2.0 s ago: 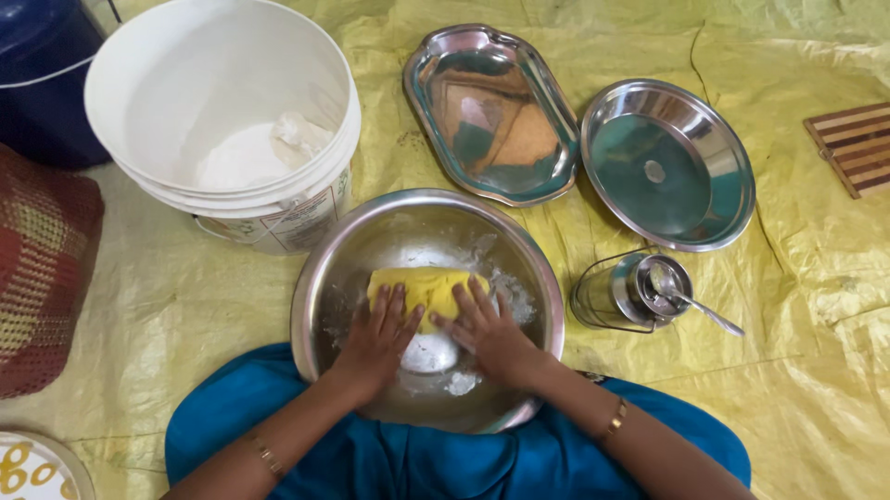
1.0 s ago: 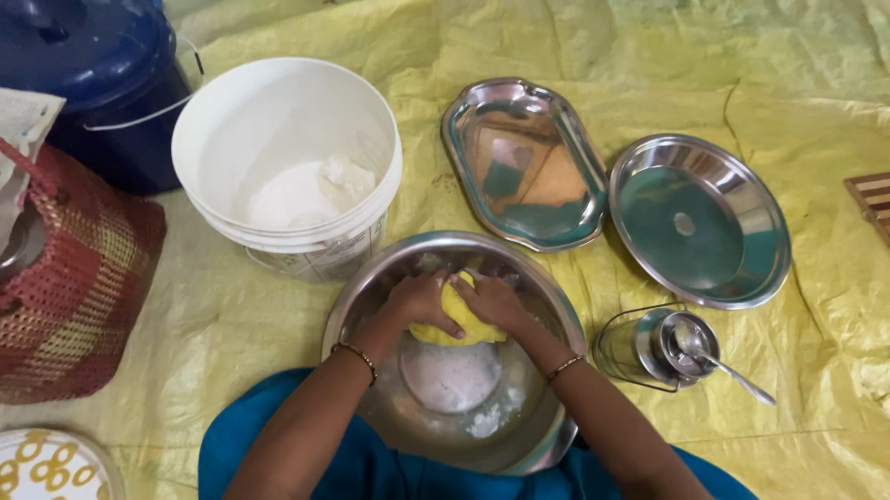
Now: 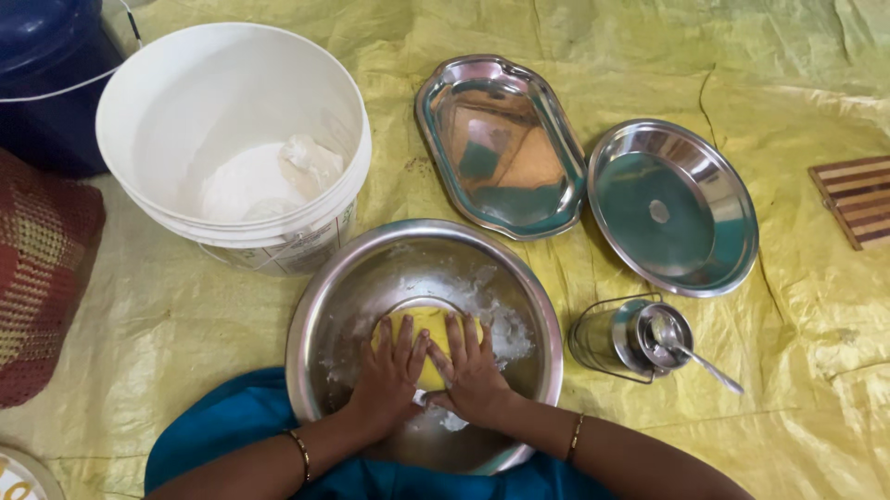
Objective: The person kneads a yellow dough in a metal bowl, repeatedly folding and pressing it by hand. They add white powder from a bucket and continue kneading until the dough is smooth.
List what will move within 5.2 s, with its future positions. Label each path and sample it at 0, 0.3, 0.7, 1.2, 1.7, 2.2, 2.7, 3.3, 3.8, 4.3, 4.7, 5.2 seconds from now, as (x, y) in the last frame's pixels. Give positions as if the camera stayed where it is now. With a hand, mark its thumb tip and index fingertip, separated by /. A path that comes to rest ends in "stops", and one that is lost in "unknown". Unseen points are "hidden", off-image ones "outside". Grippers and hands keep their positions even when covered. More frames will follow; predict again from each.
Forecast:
large yellow dough lump: (431, 344) (429, 302) (437, 305) (428, 332) (436, 314) (411, 338) (396, 346) (405, 340) (415, 336) stops
small yellow dough piece: hidden hidden hidden hidden hidden hidden hidden (497, 296) (477, 330) (461, 323) (461, 329) (465, 384)
left hand: (426, 407)/(425, 334) (425, 343)/(421, 277) (411, 380)/(433, 316) (430, 377)/(439, 302) (426, 345)/(432, 286) (439, 367)/(432, 293) (427, 363)/(407, 307) (439, 354)/(412, 305) (420, 381)/(407, 311) (419, 377)/(406, 310) (422, 368)/(405, 309) (422, 358)/(401, 303)
right hand: (429, 404)/(432, 340) (431, 340)/(434, 282) (461, 371)/(442, 317) (429, 371)/(441, 309) (447, 330)/(437, 271) (457, 309)/(460, 291) (410, 301)/(415, 294) (488, 276)/(487, 278) (456, 312)/(458, 300) (439, 348)/(437, 304) (440, 344)/(447, 312) (451, 397)/(453, 354)

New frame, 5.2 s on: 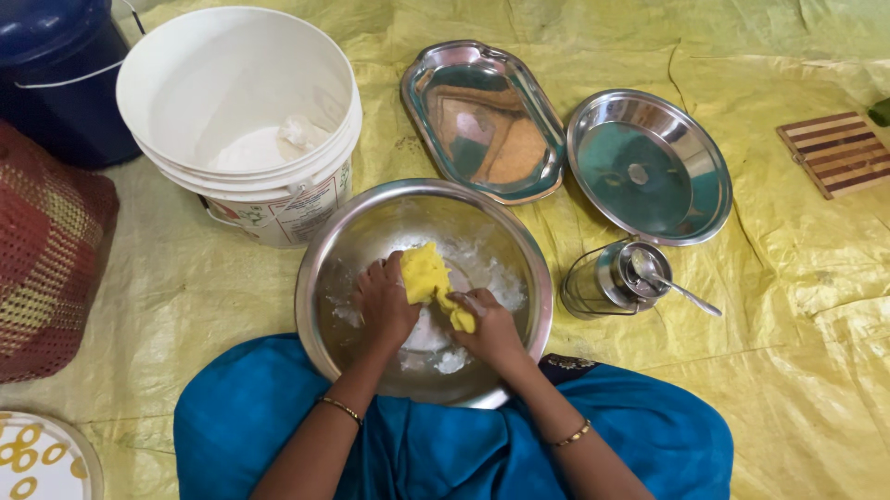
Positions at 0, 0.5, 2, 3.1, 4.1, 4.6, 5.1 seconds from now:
small yellow dough piece: (460, 315) (462, 332) (432, 318) stops
large steel mixing bowl: (423, 294) (423, 294) (423, 294) (423, 294) (409, 296) (408, 283) (416, 251)
white plastic bucket: (243, 125) (243, 125) (243, 125) (278, 42) (270, 30) stops
left hand: (421, 304)/(399, 253) (423, 313)/(407, 251) (385, 273)/(372, 248) (278, 47)/(273, 71) (311, 292)/(302, 280) (306, 286)/(295, 273) (323, 266)/(306, 252)
right hand: (449, 333)/(449, 294) (450, 309)/(464, 282) (452, 310)/(447, 302) (438, 311)/(436, 296) (543, 196)/(538, 201) (532, 200)/(529, 211) (545, 243)/(526, 251)

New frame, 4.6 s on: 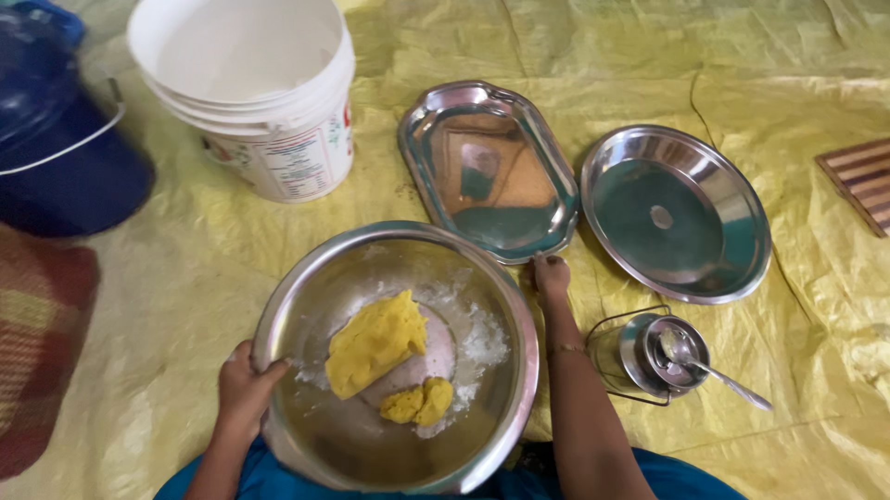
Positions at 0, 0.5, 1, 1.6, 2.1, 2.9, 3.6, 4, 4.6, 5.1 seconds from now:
large steel mixing bowl: (396, 360) (407, 321) (449, 324) (359, 355) (327, 341) (340, 351) (372, 351) (377, 346) (371, 363) (380, 351)
small steel can with spoon: (651, 356) (651, 356) (651, 356) (651, 356) (651, 356) (651, 356) (625, 342) (618, 291) (88, 347) (145, 357)
left hand: (286, 362)/(276, 347) (307, 338)/(290, 320) (380, 348)/(382, 335) (308, 409)/(292, 392) (299, 412)/(287, 400) (303, 427)/(291, 414) (255, 423)/(233, 409) (286, 405)/(285, 397) (264, 417)/(275, 398) (323, 427)/(341, 404)
right hand: (536, 251)/(533, 263) (550, 304)/(530, 312) (598, 341)/(570, 334) (445, 356)/(436, 355) (470, 400)/(475, 390) (509, 359)/(512, 352) (625, 341)/(662, 287) (624, 309)/(659, 216) (16, 403)/outside (65, 418)/(34, 333)

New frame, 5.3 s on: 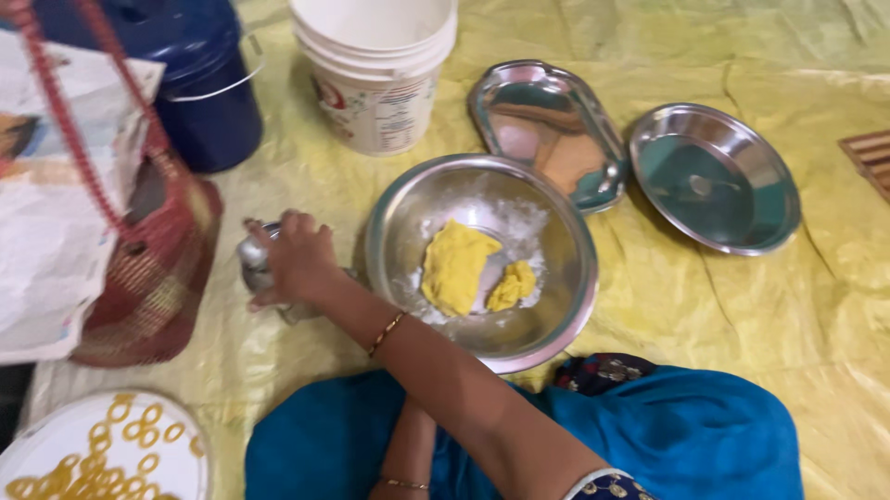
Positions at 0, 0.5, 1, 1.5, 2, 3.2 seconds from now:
large steel mixing bowl: (481, 262) (468, 273) (455, 280) (451, 275) (468, 280) (481, 272)
round steel pan: (713, 178) (713, 178) (736, 183) (739, 271) (754, 258) (754, 258)
oblong steel tray: (548, 135) (548, 135) (548, 135) (548, 135) (558, 144) (568, 123)
left hand: (432, 316)/(431, 307) (405, 322)/(381, 314) (389, 325)/(372, 320) (384, 325)/(367, 319) (400, 322)/(380, 320) (415, 317)/(385, 293)
right hand: (256, 301)/(247, 220) (662, 217)/(676, 220) (663, 257)/(676, 239) (639, 343)/(637, 333) (581, 228)/(581, 223) (589, 198)/(601, 184)

